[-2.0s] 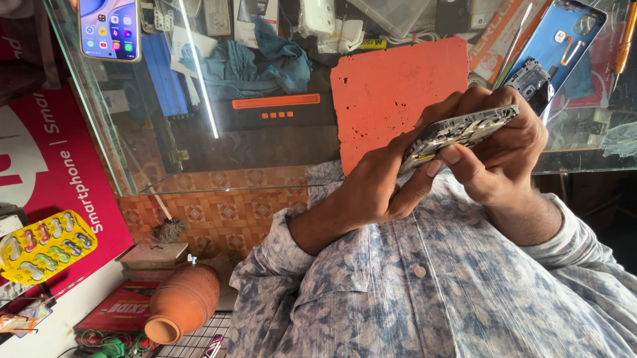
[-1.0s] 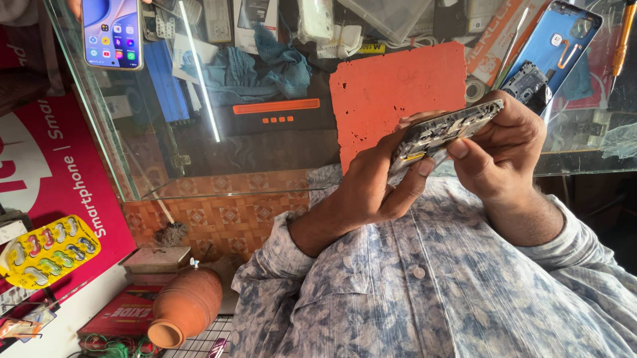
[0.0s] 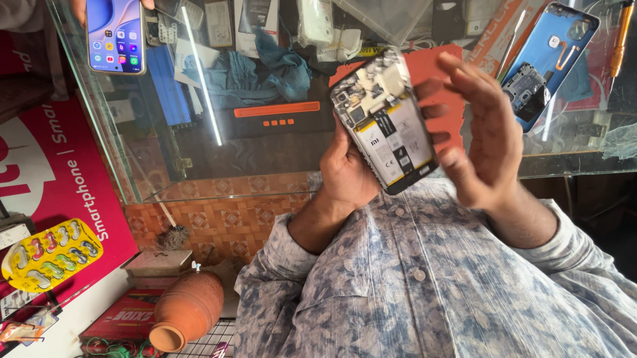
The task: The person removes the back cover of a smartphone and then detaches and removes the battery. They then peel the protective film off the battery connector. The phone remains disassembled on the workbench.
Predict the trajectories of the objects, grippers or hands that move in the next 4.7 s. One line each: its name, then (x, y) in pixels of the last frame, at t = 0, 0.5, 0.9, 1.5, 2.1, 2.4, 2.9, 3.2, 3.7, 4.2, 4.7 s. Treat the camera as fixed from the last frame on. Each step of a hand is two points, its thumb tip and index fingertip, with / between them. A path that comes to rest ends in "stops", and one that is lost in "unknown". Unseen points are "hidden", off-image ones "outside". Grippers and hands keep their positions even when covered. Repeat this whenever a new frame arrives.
opened smartphone body: (385, 121) (373, 129) (373, 143) (382, 158) (385, 141) (381, 135) (393, 142) (388, 137) (369, 123) (371, 122) (369, 106)
white phone battery with yellow edges: (395, 142) (386, 146) (389, 157) (400, 167) (400, 154) (387, 156) (393, 164) (390, 161) (376, 143) (377, 141) (398, 130)
left hand: (330, 115)/(393, 87) (341, 133)/(385, 74) (325, 129)/(415, 82) (305, 168)/(425, 98) (301, 174)/(400, 66) (329, 125)/(402, 92) (356, 124)/(417, 132) (345, 110)/(409, 117) (317, 90)/(397, 77) (322, 94)/(395, 78) (395, 96)/(365, 78)
right hand: (445, 158)/(461, 81) (382, 182)/(384, 156) (385, 188)/(379, 180) (383, 186)/(385, 190) (384, 181)/(395, 168) (398, 149)/(400, 143) (403, 136)/(408, 126) (408, 145)/(414, 136) (387, 183)/(384, 171) (384, 181)/(384, 171) (399, 126)/(378, 105)

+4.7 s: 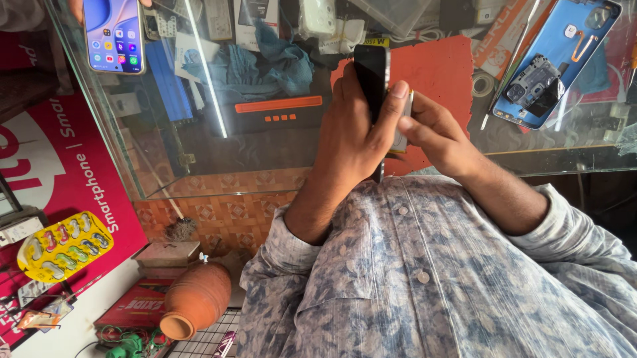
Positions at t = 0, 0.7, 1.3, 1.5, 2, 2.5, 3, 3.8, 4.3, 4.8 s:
opened smartphone body: (372, 99) (368, 100) (370, 98) (387, 96) (384, 109) (402, 125) (405, 125) (383, 115) (366, 110) (371, 109)
white phone battery with yellow edges: (403, 124) (423, 120) (436, 120) (423, 116) (411, 152) (414, 175) (414, 176) (425, 163) (477, 132) (495, 148)
left hand: (400, 89)/(368, 70) (365, 78)/(377, 48) (387, 96)/(393, 54) (378, 92)/(395, 48) (359, 86)/(393, 52) (388, 100)/(422, 98) (395, 101)/(422, 100) (354, 82)/(404, 82) (341, 82)/(377, 64) (367, 89)/(376, 62)
right hand: (404, 120)/(383, 98) (426, 118)/(416, 92) (425, 113)/(429, 79) (429, 109)/(416, 84) (403, 153)/(407, 119) (420, 140)/(426, 111) (426, 136)/(418, 101) (422, 175)/(429, 145) (503, 139)/(499, 131) (512, 143)/(512, 131)

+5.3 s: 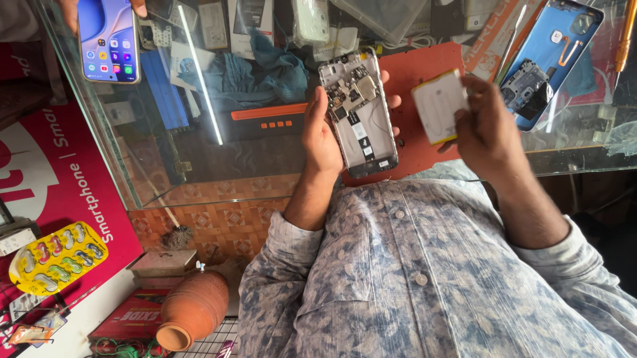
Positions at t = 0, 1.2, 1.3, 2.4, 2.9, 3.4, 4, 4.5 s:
opened smartphone body: (359, 113) (400, 141) (401, 141) (404, 140) (360, 104) (380, 108) (371, 102) (371, 102)
white phone battery with yellow edges: (441, 106) (440, 135) (440, 135) (440, 135) (433, 107) (470, 120) (452, 170) (451, 176)
left hand: (318, 89)/(366, 67) (379, 116)/(398, 82) (387, 119)/(401, 82) (393, 115)/(403, 98) (350, 76)/(342, 71) (378, 75)/(357, 59) (427, 155)/(427, 148) (419, 156)/(427, 158)
right hand: (463, 111)/(462, 81) (441, 101)/(445, 90) (440, 99)/(444, 87) (417, 108)/(434, 86) (413, 132)/(456, 81) (492, 92)/(480, 84) (466, 144)/(478, 130) (476, 146)/(480, 138)

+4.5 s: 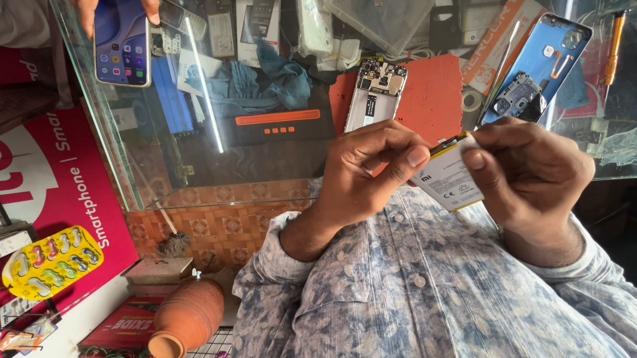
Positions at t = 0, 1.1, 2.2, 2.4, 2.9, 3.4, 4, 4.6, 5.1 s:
white phone battery with yellow edges: (450, 174) (464, 172) (449, 168) (455, 164) (450, 167) (448, 165) (445, 158) (436, 161) (436, 163)
left hand: (420, 155)/(427, 157) (406, 174)/(420, 175) (423, 163)/(424, 132) (431, 158)/(427, 128) (424, 156)/(423, 130) (426, 156)/(421, 128) (430, 155)/(421, 143) (419, 148)/(413, 138) (421, 144)/(410, 134)
right hand: (472, 147)/(477, 140) (490, 142)/(492, 132) (469, 144)/(476, 135) (452, 147)/(459, 137) (444, 151)/(453, 146) (438, 146)/(449, 144) (450, 138)/(466, 136) (449, 155)/(440, 141) (444, 153)/(439, 140)

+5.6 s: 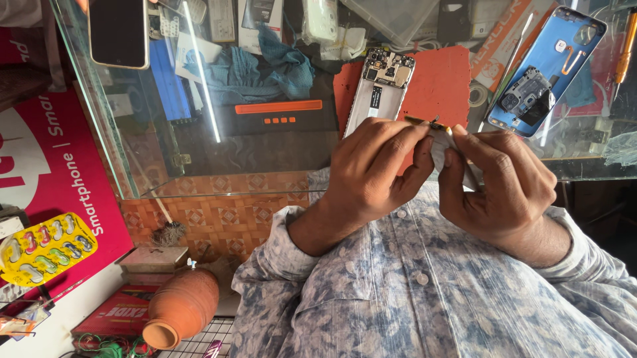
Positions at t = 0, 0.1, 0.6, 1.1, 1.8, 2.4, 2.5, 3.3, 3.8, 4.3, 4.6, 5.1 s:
white phone battery with yellow edges: (444, 151) (444, 151) (436, 149) (442, 148) (406, 160) (413, 155) (418, 153) (434, 139) (435, 146) (417, 156) (418, 145) (412, 158)
left hand: (430, 145)/(424, 125) (430, 145)/(423, 125) (422, 130)/(413, 123) (433, 139)/(419, 125) (418, 153)/(420, 135) (414, 159)/(414, 136) (417, 160)/(419, 138) (424, 151)/(429, 116) (421, 162)/(430, 124) (421, 156)/(427, 126) (415, 154)/(422, 117) (415, 158)/(415, 145)
right hand: (456, 138)/(462, 131) (451, 141)/(457, 134) (440, 141)/(441, 134) (447, 140)/(456, 130) (436, 131)/(435, 121) (426, 135)/(430, 127) (429, 133)/(432, 129) (436, 137)/(455, 131) (438, 130)/(458, 124) (432, 133)/(453, 127) (428, 137)/(446, 131) (428, 133)/(451, 119)

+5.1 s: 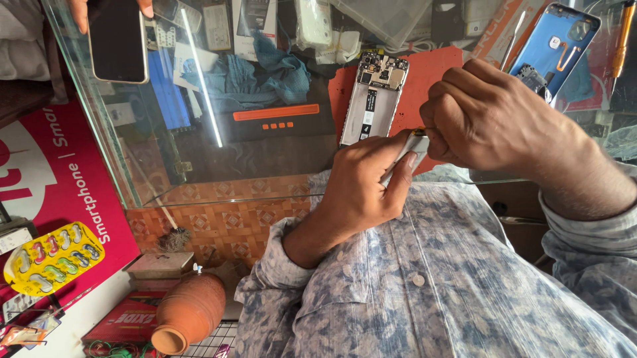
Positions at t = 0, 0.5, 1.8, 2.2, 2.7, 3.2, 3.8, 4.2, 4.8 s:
white phone battery with yellow edges: (408, 156) (403, 153) (418, 170) (421, 172) (409, 163) (409, 166) (418, 171) (419, 174) (428, 175)
left hand: (411, 157)/(410, 143) (402, 150)/(403, 126) (411, 169)/(410, 157) (419, 172)/(414, 162) (407, 160)/(405, 144) (414, 167)/(413, 147) (408, 165)/(410, 149) (406, 157)/(402, 152) (418, 170)/(415, 152)
right hand: (424, 130)/(445, 116) (426, 133)/(438, 125) (446, 150)/(437, 153) (443, 153)/(439, 159) (431, 145)/(442, 137) (437, 150)/(449, 137) (442, 145)/(447, 128) (440, 148)/(443, 133) (445, 147)/(452, 140)

